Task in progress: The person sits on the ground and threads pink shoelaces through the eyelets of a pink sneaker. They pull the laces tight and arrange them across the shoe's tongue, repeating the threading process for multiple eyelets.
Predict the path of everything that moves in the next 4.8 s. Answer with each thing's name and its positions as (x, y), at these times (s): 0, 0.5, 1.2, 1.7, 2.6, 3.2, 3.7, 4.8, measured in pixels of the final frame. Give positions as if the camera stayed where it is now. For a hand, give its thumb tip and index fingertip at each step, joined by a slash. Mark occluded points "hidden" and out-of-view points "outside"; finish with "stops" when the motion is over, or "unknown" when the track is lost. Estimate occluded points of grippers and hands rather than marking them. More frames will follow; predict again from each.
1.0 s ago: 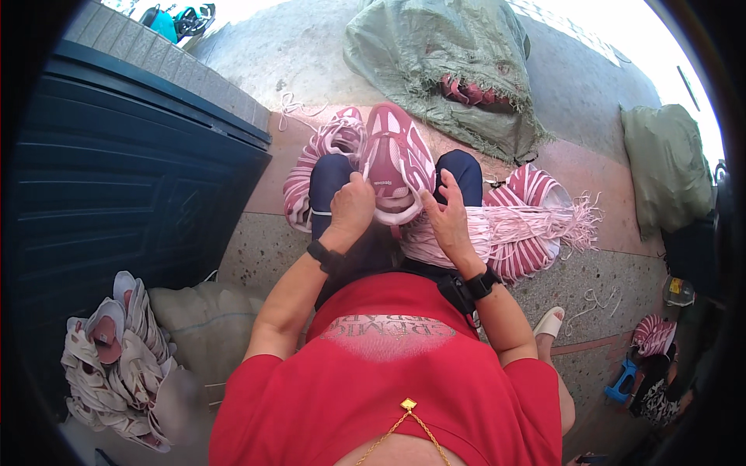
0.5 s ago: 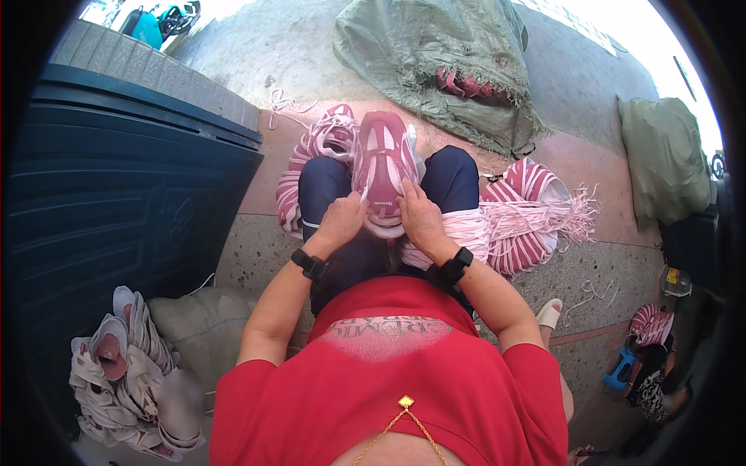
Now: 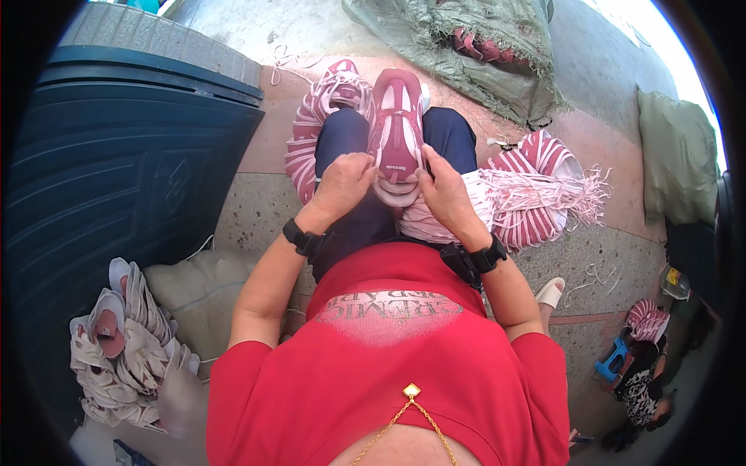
pink shoelace: hidden (456, 177) (459, 176) (602, 173) (415, 159) (416, 125) (401, 117) (398, 121)
left hand: (376, 168)/(369, 163) (435, 182)/(433, 178) (458, 181)/(449, 177) (503, 164)/(498, 178) (418, 150)/(412, 154) (409, 181)/(407, 175) (412, 188)/(409, 182) (153, 123)/(154, 127)
right hand: (422, 168)/(427, 146) (472, 177)/(469, 171) (467, 175)/(464, 168) (678, 195)/(681, 186) (420, 158)/(416, 167) (419, 124)/(420, 129) (408, 118)/(412, 127) (521, 149)/(522, 143)

